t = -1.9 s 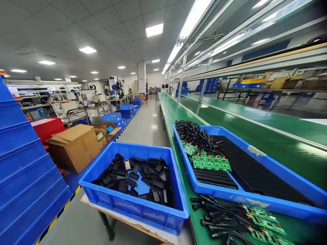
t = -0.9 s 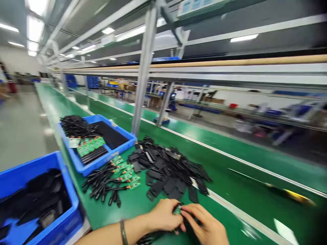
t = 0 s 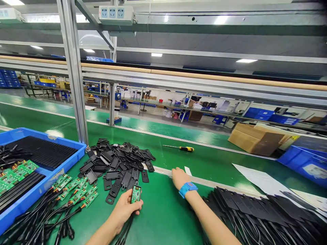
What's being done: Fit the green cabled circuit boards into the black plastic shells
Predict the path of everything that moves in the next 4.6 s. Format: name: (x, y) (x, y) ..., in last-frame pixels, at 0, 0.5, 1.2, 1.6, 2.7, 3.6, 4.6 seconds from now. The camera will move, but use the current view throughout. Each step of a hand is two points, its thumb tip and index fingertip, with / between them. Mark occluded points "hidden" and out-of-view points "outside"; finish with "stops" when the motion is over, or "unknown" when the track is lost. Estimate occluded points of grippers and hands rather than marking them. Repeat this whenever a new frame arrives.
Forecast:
green cabled circuit board: hidden hidden hidden hidden (79, 188) (140, 174) (132, 182)
left hand: (144, 201)/(141, 193) (143, 200)/(140, 194) (150, 210)/(148, 199) (149, 203)/(146, 198) (86, 206)/(94, 200) (128, 187)/(132, 175) (134, 186)/(133, 175)
right hand: (172, 173)/(170, 176) (154, 166)/(151, 166) (144, 184)/(146, 185) (144, 182)/(144, 192) (184, 200)/(181, 189) (143, 181)/(142, 174) (140, 189)/(136, 182)

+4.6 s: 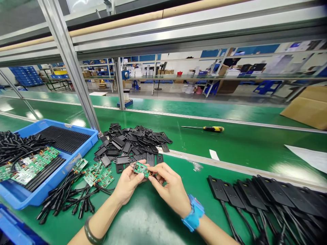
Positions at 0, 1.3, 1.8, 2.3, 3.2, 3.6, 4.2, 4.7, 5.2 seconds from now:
green cabled circuit board: (142, 169) (137, 173) (143, 180) (144, 181) (147, 177) (147, 177) hidden hidden hidden
black plastic shell base: (141, 170) (136, 173) (143, 180) (144, 180) (147, 177) (147, 176) (148, 179) (149, 181) (175, 169)
black plastic shell cover: (160, 159) (160, 159) (160, 159) (160, 159) (160, 157) (159, 166) (149, 176) (150, 179) (175, 167)
left hand: (144, 173)/(144, 161) (140, 168)/(137, 165) (150, 181)/(151, 181) (150, 183)/(151, 183) (153, 183)/(150, 175) (156, 190)/(152, 175) (157, 193)/(156, 177) (158, 188)/(156, 180) (159, 200)/(158, 172)
right hand: (151, 177)/(147, 170) (144, 178)/(148, 189) (148, 176)/(146, 177) (147, 176)/(148, 180) (156, 161)/(160, 155) (161, 164)/(158, 156) (151, 172)/(151, 167) (153, 168)/(155, 178) (176, 175)/(173, 169)

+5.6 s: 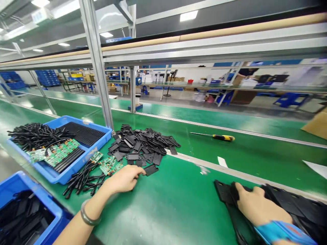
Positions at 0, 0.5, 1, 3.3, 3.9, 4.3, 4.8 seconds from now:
green cabled circuit board: hidden (129, 163) (158, 158) (147, 170) (149, 167) (157, 171) (153, 163)
black plastic shell base: (151, 169) (151, 169) (153, 170) (148, 170) (149, 169) (152, 177) (151, 166)
left hand: (134, 182)/(146, 176) (134, 173)/(141, 174) (152, 174)/(151, 167) (149, 163)/(149, 163) (152, 162)/(150, 159) (156, 169)/(160, 165) (154, 164)/(153, 154)

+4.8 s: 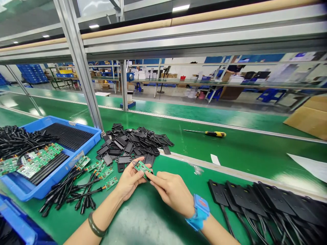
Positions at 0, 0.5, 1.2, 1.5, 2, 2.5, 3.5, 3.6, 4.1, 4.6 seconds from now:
green cabled circuit board: (143, 169) (143, 170) (140, 172) (141, 170) (146, 171) (143, 169) (139, 173) (140, 173) (141, 176) (146, 181)
black plastic shell base: (143, 171) (143, 171) (141, 171) (141, 171) (144, 179) (143, 171) (139, 172) (139, 172) (141, 176) (145, 180)
left hand: (144, 171)/(144, 158) (142, 167)/(145, 163) (143, 167)/(144, 163) (143, 169)/(143, 158) (144, 171)/(146, 164) (144, 173)/(144, 160) (140, 168)/(139, 165) (140, 168)/(139, 165) (146, 169)/(145, 168) (153, 183)/(153, 185)
right hand: (153, 181)/(144, 175) (151, 182)/(142, 177) (150, 182)/(143, 173) (152, 182)/(144, 175) (160, 177)/(152, 173) (156, 183)/(147, 176) (146, 179)/(149, 189) (146, 178)/(148, 189) (148, 177)/(153, 184) (151, 178)/(148, 178)

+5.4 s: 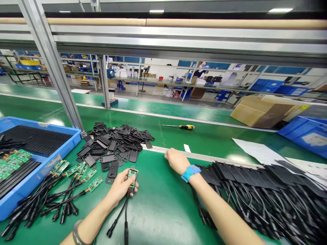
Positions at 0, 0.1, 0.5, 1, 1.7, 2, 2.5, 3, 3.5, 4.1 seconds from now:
green cabled circuit board: (132, 179) (134, 180) (138, 181) (133, 174) hidden hidden hidden hidden hidden hidden
black plastic shell base: (132, 178) (134, 179) (138, 181) (133, 174) (136, 176) (136, 178) (169, 162) hidden hidden hidden
black plastic shell cover: (134, 156) (134, 156) (132, 158) (140, 157) (136, 173) (137, 176) (171, 161) hidden hidden hidden
green cabled circuit board: (95, 184) (95, 184) (95, 184) (95, 184) (95, 184) (95, 184) (95, 184) (111, 179) (126, 174) (131, 161)
black plastic shell base: hidden hidden hidden hidden hidden hidden hidden hidden (112, 177) (127, 165)
left hand: (137, 175)/(137, 173) (142, 180)/(141, 175) (146, 190)/(145, 182) (142, 184)/(139, 172) (144, 185)/(143, 174) (144, 184)/(143, 176) (142, 187)/(138, 164) (97, 191)/(106, 187) (109, 177)/(115, 170) (129, 171)/(128, 159)
right hand: (168, 157)/(166, 158) (176, 156)/(176, 158) (132, 155)/(137, 151) (143, 151)/(142, 150) (140, 168)/(140, 165) (140, 165)/(140, 175) (170, 169)/(167, 162) (177, 178)/(176, 170) (126, 187)/(122, 178) (141, 166)/(139, 166)

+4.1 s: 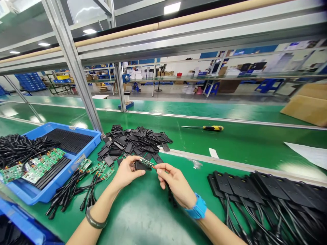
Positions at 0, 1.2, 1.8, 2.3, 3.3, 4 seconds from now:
green cabled circuit board: (147, 163) (142, 171) (142, 172) (142, 172) (148, 179) (148, 179)
black plastic shell base: (143, 166) (142, 170) (142, 171) (141, 171) (147, 177) (147, 178)
left hand: (145, 172)/(144, 160) (143, 165)/(143, 163) (144, 166)/(141, 164) (143, 166)/(140, 164) (152, 180)/(152, 183) (152, 181)/(153, 184)
right hand: (157, 168)/(155, 168) (148, 178)/(152, 179) (148, 177)/(150, 183) (148, 176)/(151, 183) (153, 175)/(149, 177) (152, 176)/(151, 178)

